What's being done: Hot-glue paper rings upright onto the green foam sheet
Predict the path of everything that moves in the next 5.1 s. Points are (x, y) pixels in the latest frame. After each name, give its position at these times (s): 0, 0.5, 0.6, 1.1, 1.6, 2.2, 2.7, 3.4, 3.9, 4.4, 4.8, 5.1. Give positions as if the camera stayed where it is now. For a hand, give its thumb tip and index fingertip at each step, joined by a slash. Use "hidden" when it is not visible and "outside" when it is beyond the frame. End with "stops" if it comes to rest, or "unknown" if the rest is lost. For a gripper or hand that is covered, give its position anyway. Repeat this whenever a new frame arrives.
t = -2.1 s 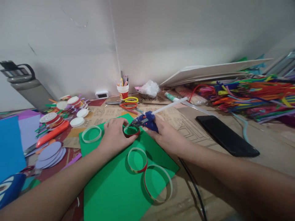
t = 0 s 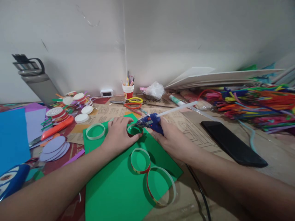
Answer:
right hand: (151, 128)/(150, 124) (151, 130)/(149, 124) (151, 130)/(149, 125) (152, 131)/(149, 124) (152, 131)/(150, 125) (151, 130)/(149, 125) (151, 132)/(148, 123) (153, 132)/(150, 128) (155, 133)/(150, 130) stops

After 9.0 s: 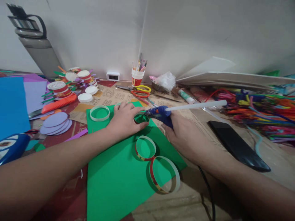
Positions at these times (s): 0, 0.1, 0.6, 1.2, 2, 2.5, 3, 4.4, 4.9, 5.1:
blue hot glue gun: (160, 114) (160, 114) (161, 114) (158, 115) (150, 111) (148, 110) (148, 110) (153, 112) stops
left hand: (149, 123)/(145, 111) (149, 123)/(144, 114) (149, 123)/(144, 114) (149, 123)/(143, 114) stops
right hand: (163, 121)/(160, 116) (163, 121)/(159, 116) (164, 121)/(160, 117) (162, 123)/(159, 124) (160, 119)/(154, 114) (158, 118)/(153, 111) (157, 119)/(153, 112) (156, 120)/(155, 114) stops

